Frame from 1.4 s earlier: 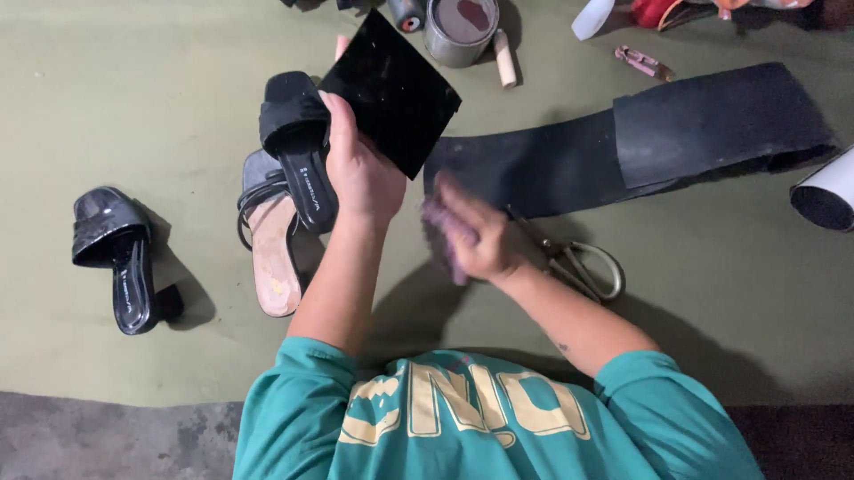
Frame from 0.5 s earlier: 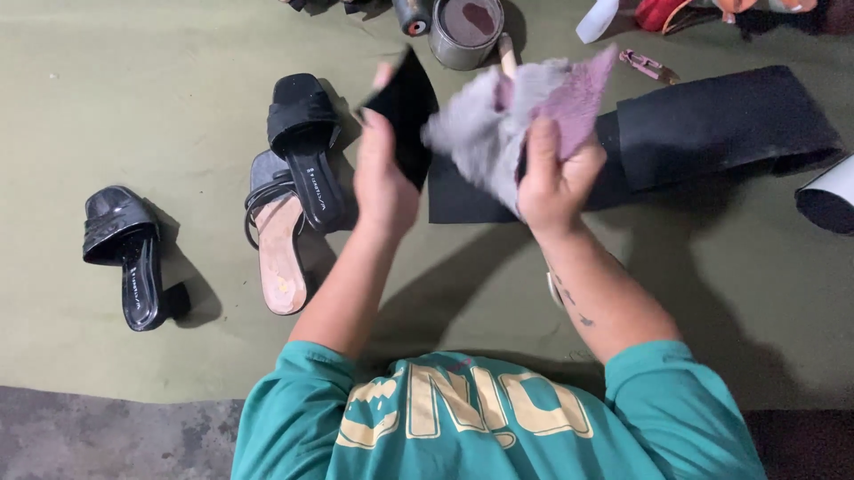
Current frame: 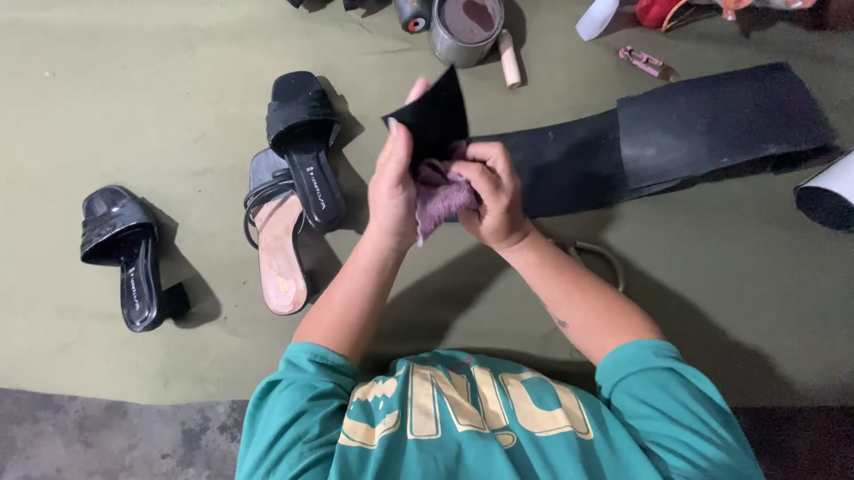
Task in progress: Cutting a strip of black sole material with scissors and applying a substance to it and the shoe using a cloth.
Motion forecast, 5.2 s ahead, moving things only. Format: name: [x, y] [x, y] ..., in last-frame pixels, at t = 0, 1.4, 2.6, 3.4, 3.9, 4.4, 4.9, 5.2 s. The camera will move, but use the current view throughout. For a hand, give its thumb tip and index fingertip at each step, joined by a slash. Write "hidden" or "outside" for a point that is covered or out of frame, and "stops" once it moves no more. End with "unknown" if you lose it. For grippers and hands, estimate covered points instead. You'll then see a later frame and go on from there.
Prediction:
black rectangular piece of sole material: [434, 117] [405, 103] hidden [450, 188] [482, 163] [503, 146] [450, 113] [453, 128]
purple cloth: [444, 195] [482, 130] [465, 156] [410, 305] stops
black wide-strap heeled sandal: [306, 144] [306, 144] [306, 144] [306, 144] [306, 144] [317, 137] [394, 169] [361, 175]
left hand: [396, 116]/[416, 86] [393, 121]/[439, 95] [436, 133]/[461, 95] [443, 172]/[451, 139] [344, 124]/[318, 99] [291, 130]/[290, 95] [386, 118]/[401, 96] [385, 110]/[387, 74]
right hand: [457, 180]/[448, 167] [494, 116]/[503, 98] [455, 156]/[454, 109] [435, 239]/[458, 177] [487, 184]/[483, 166] [531, 135]/[503, 129] [478, 112]/[449, 92] [484, 127]/[462, 129]

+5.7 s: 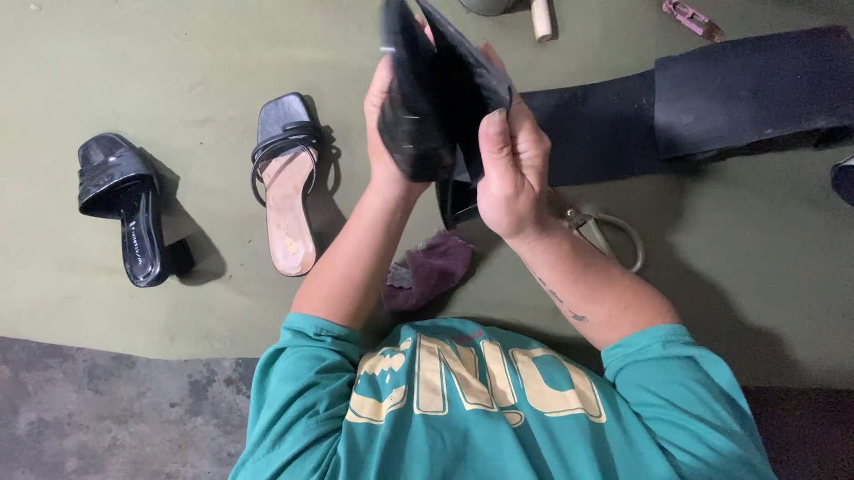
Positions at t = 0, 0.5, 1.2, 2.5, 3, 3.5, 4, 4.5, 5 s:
black rectangular piece of sole material: [470, 87] [554, 62] [557, 64] [530, 75] [530, 88] [580, 61] [553, 167] [525, 65] [524, 39]
black wide-strap heeled sandal: [416, 113] [481, 101] [510, 128] [470, 107] [481, 101] [473, 104] [479, 114] [455, 113] [464, 109]
left hand: [407, 59]/[415, 26] [453, 97]/[415, 41] [461, 130]/[447, 91] [457, 70]/[443, 24] [459, 74]/[445, 26] [458, 85]/[429, 30] [452, 89]/[442, 46] [438, 75]/[419, 35] [436, 80]/[406, 41]
right hand: [495, 115]/[488, 55] [548, 98]/[492, 48] [609, 88]/[509, 65] [580, 32]/[460, 31] [544, 35]/[491, 29] [648, 60]/[610, 11] [544, 161]/[524, 134] [515, 86]/[527, 49] [496, 129]/[490, 64]

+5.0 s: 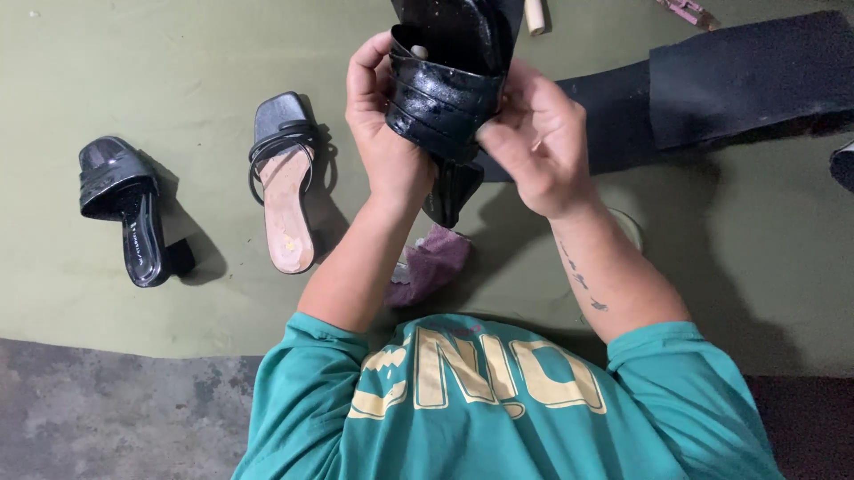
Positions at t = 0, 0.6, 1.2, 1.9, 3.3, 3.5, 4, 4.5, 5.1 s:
black rectangular piece of sole material: [510, 33] [588, 39] [571, 77] [542, 78] [547, 27] [560, 30] [511, 67] [466, 80] [350, 65]
black wide-strap heeled sandal: [447, 100] [514, 84] [566, 124] [501, 89] [473, 97] [484, 101] [462, 108] [425, 105] [398, 128]
left hand: [425, 76]/[395, 39] [493, 136]/[466, 60] [564, 197]/[534, 95] [481, 118]/[464, 69] [449, 106]/[447, 68] [454, 109]/[452, 69] [450, 107]/[437, 71] [415, 90]/[405, 61] [393, 108]/[378, 88]
right hand: [485, 123]/[478, 59] [575, 74]/[554, 43] [599, 80]/[575, 22] [556, 59]/[545, 21] [543, 87]/[512, 61] [543, 55]/[536, 72] [545, 75]/[535, 74] [504, 122]/[518, 106] [434, 178]/[425, 166]

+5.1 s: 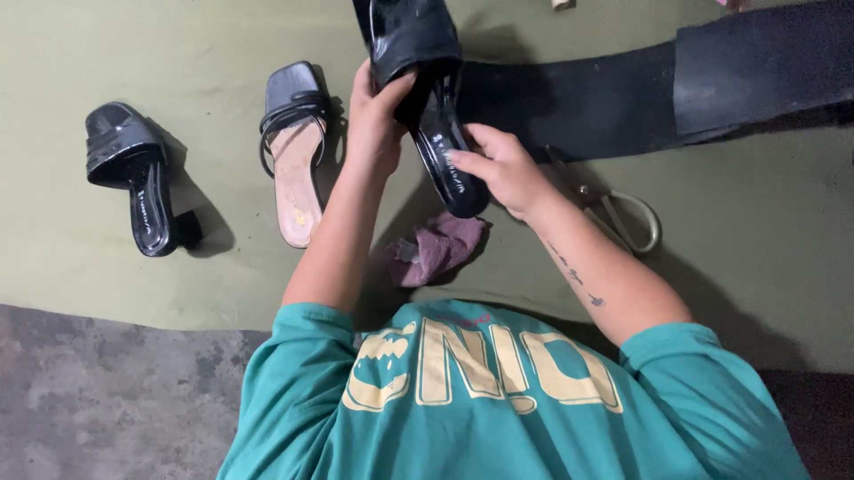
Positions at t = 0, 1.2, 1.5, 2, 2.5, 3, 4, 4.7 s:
black rectangular piece of sole material: [367, 33] [422, 91] [458, 98] [481, 85] [436, 80] [403, 88] [495, 57] [509, 86]
purple cloth: [438, 249] [438, 249] [438, 249] [438, 249] [438, 249] [469, 227] [518, 91] [593, 30]
black wide-strap heeled sandal: [424, 87] [434, 7] stops
left hand: [410, 80]/[394, 59] [431, 134]/[424, 118] [445, 115]/[457, 117] [458, 103]/[476, 98] [372, 79]/[441, 72] [358, 84]/[444, 55] [454, 78]/[535, 55] [443, 61]/[516, 31]
right hand: [449, 153]/[440, 141] [460, 94]/[456, 70] [547, 59]/[537, 46] [492, 146]/[523, 90] [508, 205]/[515, 191] [480, 233]/[484, 223] [485, 112]/[511, 91] [541, 58]/[552, 41]

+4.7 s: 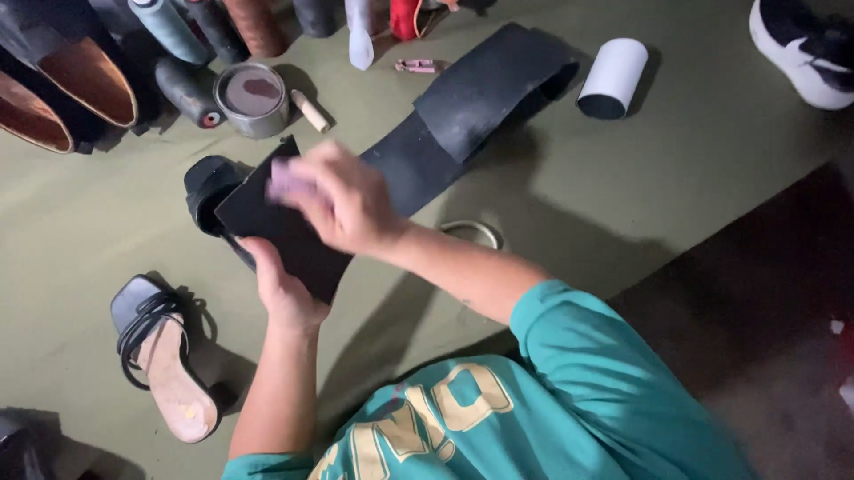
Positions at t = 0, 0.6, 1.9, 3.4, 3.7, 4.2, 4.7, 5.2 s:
black rectangular piece of sole material: [287, 227] [254, 225] [244, 208] [275, 266] [233, 230] [251, 234] [250, 234] [239, 235]
purple cloth: [288, 181] [267, 200] [252, 236] [241, 219] [271, 314] [291, 313] [287, 320] [308, 309]
left hand: [218, 244]/[269, 191] [192, 232]/[269, 168] [205, 239]/[238, 196] [195, 244]/[243, 186] [163, 249]/[205, 180] [176, 243]/[220, 179] [180, 241]/[220, 177] [158, 237]/[199, 169]
right hand: [283, 206]/[286, 191] [267, 206]/[273, 181] [251, 246]/[252, 233] [236, 247]/[235, 224] [260, 324]/[266, 301] [287, 331]/[290, 308] [284, 332]/[283, 303] [300, 318]/[296, 291]

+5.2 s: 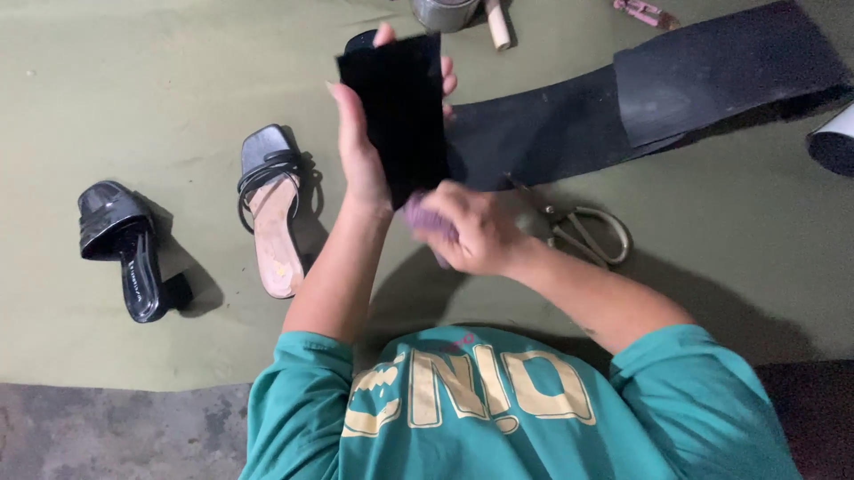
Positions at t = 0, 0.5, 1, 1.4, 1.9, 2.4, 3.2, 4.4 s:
black rectangular piece of sole material: [400, 117] [395, 112] [423, 118] [399, 115] [450, 155] [445, 155] [441, 82] [477, 155]
purple cloth: [430, 221] [543, 116] [519, 44] [520, 79] [424, 118] [452, 72] [517, 104] [541, 104]
left hand: [335, 85]/[391, 27] [328, 73]/[394, 22] [354, 82]/[394, 35] [365, 100]/[374, 56] [386, 112]/[432, 112] [412, 107]/[443, 86] [292, 116]/[327, 78] [380, 131]/[334, 82]
right hand: [418, 226]/[425, 198] [525, 123]/[537, 93] [489, 45]/[504, 21] [495, 82]/[513, 67] [412, 129]/[432, 101] [442, 71]/[464, 48] [512, 84]/[526, 81] [515, 96]/[520, 90]

